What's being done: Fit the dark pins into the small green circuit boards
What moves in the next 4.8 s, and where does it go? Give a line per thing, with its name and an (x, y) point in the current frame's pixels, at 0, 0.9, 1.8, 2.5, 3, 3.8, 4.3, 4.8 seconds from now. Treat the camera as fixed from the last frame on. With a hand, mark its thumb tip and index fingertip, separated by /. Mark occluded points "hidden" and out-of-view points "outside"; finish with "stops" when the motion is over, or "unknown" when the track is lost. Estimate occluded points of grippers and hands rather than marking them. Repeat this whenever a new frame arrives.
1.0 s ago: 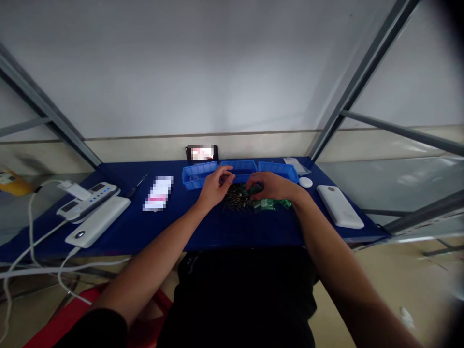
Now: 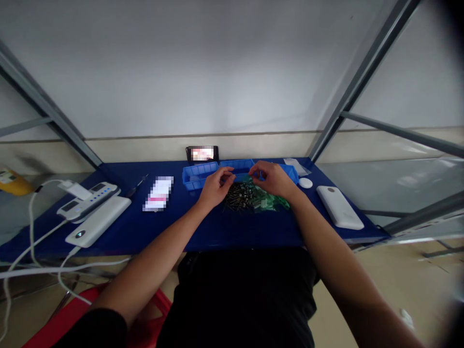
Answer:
small green circuit board: (254, 178) (239, 173) (232, 169) (242, 171) (245, 165) (234, 172) (236, 172) (237, 170)
right hand: (256, 179)/(251, 176) (241, 181)/(244, 176) (251, 177)/(244, 176) (241, 180)/(245, 179) (244, 172)/(250, 170) (240, 176)/(240, 173) (238, 178)/(240, 174) (240, 176)/(243, 171)

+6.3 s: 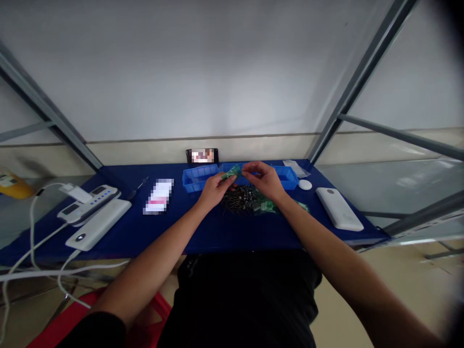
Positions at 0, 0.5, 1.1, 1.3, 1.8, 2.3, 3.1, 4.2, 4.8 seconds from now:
small green circuit board: (232, 173) (236, 173) (238, 170) (217, 157) (207, 169) (197, 180) stops
left hand: (236, 178)/(237, 180) (233, 176)/(231, 173) (228, 174)/(231, 170) (214, 166)/(218, 161) (198, 165)/(201, 163) (227, 180)/(231, 177) (230, 180)/(236, 175) (230, 183)/(236, 182) (230, 184)/(235, 182)
right hand: (243, 174)/(244, 169) (243, 177)/(243, 169) (249, 171)/(243, 170) (250, 168)/(246, 168) (248, 169)/(245, 170) (236, 198)/(230, 193) (243, 177)/(237, 174) (241, 176)/(241, 174) (240, 183)/(237, 183)

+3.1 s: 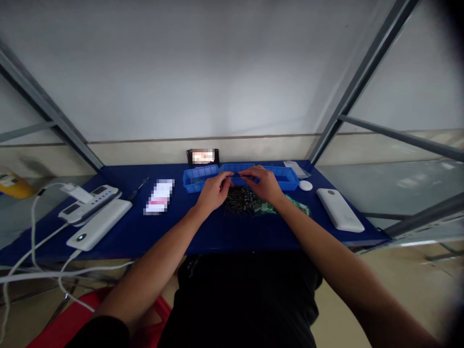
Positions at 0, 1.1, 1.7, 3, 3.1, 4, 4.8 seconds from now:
right hand: (244, 178)/(238, 174) (242, 176)/(242, 175) (241, 184)/(238, 184) (240, 185)/(236, 180) (239, 185)/(236, 181) (244, 184)/(236, 174) (241, 181)/(239, 180)

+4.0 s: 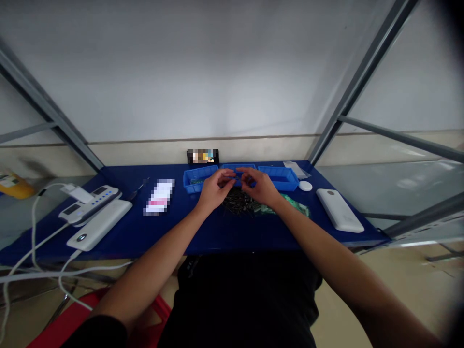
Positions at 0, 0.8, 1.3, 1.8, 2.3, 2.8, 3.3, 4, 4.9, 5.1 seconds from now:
small dark pin: (236, 172) (236, 178) (238, 178) (248, 165) hidden hidden hidden hidden hidden hidden
left hand: (235, 181)/(234, 174) (233, 181)/(234, 177) (235, 180)/(233, 173) (234, 183)/(235, 183) (237, 190)/(244, 188) (236, 192)/(242, 191) (238, 189)/(242, 183) (238, 183)/(241, 177) (234, 186)/(239, 175) (234, 185)/(238, 171)
right hand: (244, 184)/(236, 174) (241, 181)/(239, 180) (241, 181)/(238, 181) (252, 168)/(251, 169) (246, 183)/(249, 185) (254, 193)/(254, 194) (253, 190)/(252, 189) (243, 187)/(242, 184) (237, 184)/(241, 180) (239, 184)/(238, 176)

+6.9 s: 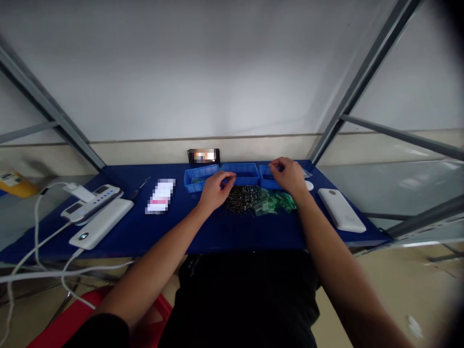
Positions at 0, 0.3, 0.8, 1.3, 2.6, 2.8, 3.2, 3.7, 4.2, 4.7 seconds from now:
small green circuit board: hidden hidden hidden hidden (258, 222) (259, 222) (257, 218) (236, 176) (235, 175) (233, 173)
pile of green circuit boards: (277, 203) (277, 203) (274, 203) (261, 202) (252, 197) (256, 201) stops
left hand: (235, 180)/(237, 177) (238, 186)/(243, 184) (239, 186)/(243, 186) (238, 186)/(243, 186) (231, 185)/(238, 177) (232, 183)/(238, 177) (235, 185)/(241, 181) (240, 181)/(239, 177) (235, 177)/(234, 174) (233, 179)/(237, 171)
right hand: (271, 166)/(271, 166) (272, 184)/(271, 182) (290, 215)/(285, 193) (276, 195)/(263, 182) (250, 188)/(245, 181) (256, 223)/(249, 214) (267, 227)/(255, 225) (241, 173)/(241, 167) (239, 178)/(240, 172) (239, 177)/(236, 174)

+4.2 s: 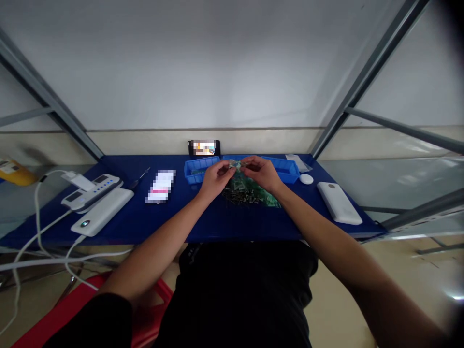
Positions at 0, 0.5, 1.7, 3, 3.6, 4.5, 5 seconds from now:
small green circuit board: (236, 166) (234, 165) (237, 164) (234, 163) (238, 164) (218, 157) hidden
left hand: (236, 169)/(235, 166) (234, 171)/(238, 163) (235, 168)/(232, 164) (234, 167)/(234, 167) (232, 168)/(231, 166) (217, 161)/(223, 153) (229, 174)/(235, 171)

